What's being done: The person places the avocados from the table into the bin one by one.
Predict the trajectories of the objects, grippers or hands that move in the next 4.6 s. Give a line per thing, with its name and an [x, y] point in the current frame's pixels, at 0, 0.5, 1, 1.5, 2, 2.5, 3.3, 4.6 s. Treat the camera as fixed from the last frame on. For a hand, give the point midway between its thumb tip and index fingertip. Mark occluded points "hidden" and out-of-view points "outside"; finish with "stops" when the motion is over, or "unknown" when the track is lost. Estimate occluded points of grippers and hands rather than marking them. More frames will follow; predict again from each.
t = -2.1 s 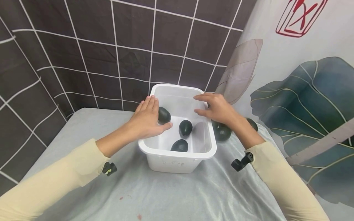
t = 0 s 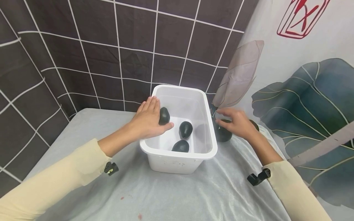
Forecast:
dark green avocado: [223, 134] [223, 134] [223, 134] [223, 134] [222, 134] [222, 134] [223, 133] [231, 114]
right hand: [220, 117] [223, 125] [225, 132] [226, 136] [225, 134] [225, 133] [225, 133] [236, 116]

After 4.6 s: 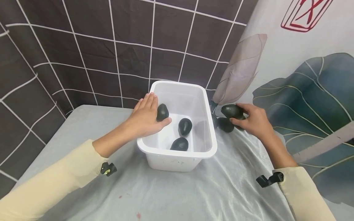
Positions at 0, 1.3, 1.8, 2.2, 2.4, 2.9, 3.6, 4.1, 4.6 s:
dark green avocado: [232, 112] [215, 94] [204, 94] [196, 96] [193, 98] [182, 117] stops
right hand: [236, 113] [220, 95] [209, 94] [201, 96] [198, 98] [199, 99] [207, 98] [215, 100] [220, 105]

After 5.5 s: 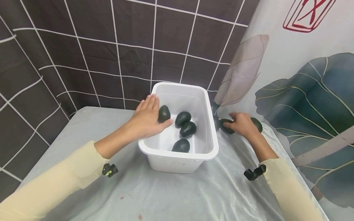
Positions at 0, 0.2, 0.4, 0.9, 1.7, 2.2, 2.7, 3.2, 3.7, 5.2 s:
white plastic bin: [178, 128] [178, 128] [178, 128] [178, 128] [178, 128] [178, 128] [178, 128] [178, 128] [178, 128] [160, 124]
dark green avocado: [227, 126] [227, 126] [227, 125] [227, 124] [230, 121] [232, 114] [231, 106] [226, 95] [207, 97] [155, 127]
right hand: [229, 120] [230, 124] [231, 128] [231, 129] [233, 121] [237, 114] [235, 106] [232, 95] [213, 97] [222, 105]

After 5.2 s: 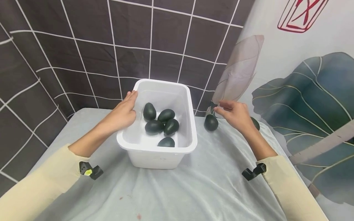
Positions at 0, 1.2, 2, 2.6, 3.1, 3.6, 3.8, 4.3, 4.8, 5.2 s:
dark green avocado: [211, 123] [210, 122] [210, 122] [214, 115] [214, 104] [211, 97] [208, 93] [200, 85] [188, 85] [179, 92]
right hand: [219, 105] [214, 124] [214, 122] [217, 115] [218, 106] [215, 97] [213, 93] [205, 86] [192, 85] [184, 90]

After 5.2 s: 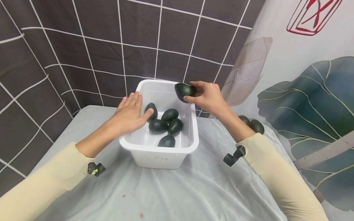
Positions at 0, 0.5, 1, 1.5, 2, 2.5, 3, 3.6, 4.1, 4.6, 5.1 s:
dark green avocado: [185, 92] [169, 115] stops
dark green avocado: [257, 127] [257, 127] [257, 127] [257, 127] [257, 127] [257, 127] [257, 127] [257, 127] [259, 128] [262, 129] [264, 130]
right hand: [190, 91] [195, 93] [200, 94] [204, 98] [212, 104] [219, 107] [228, 110] [235, 113] [242, 115] [249, 119] [249, 124]

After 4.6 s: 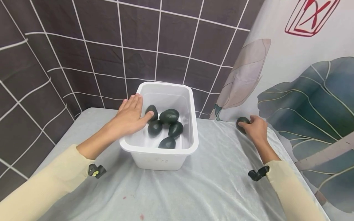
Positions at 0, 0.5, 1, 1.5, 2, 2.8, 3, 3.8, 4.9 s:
dark green avocado: [243, 125] [246, 124] [247, 124] [245, 122] [242, 119] [230, 109] [225, 107] [209, 93] [186, 91]
dark green avocado: [262, 130] [264, 131] [274, 133] [279, 135] stops
right hand: [249, 119] [249, 125] [252, 125] [250, 121] [247, 118] [235, 110] [231, 107] [214, 93] [190, 89]

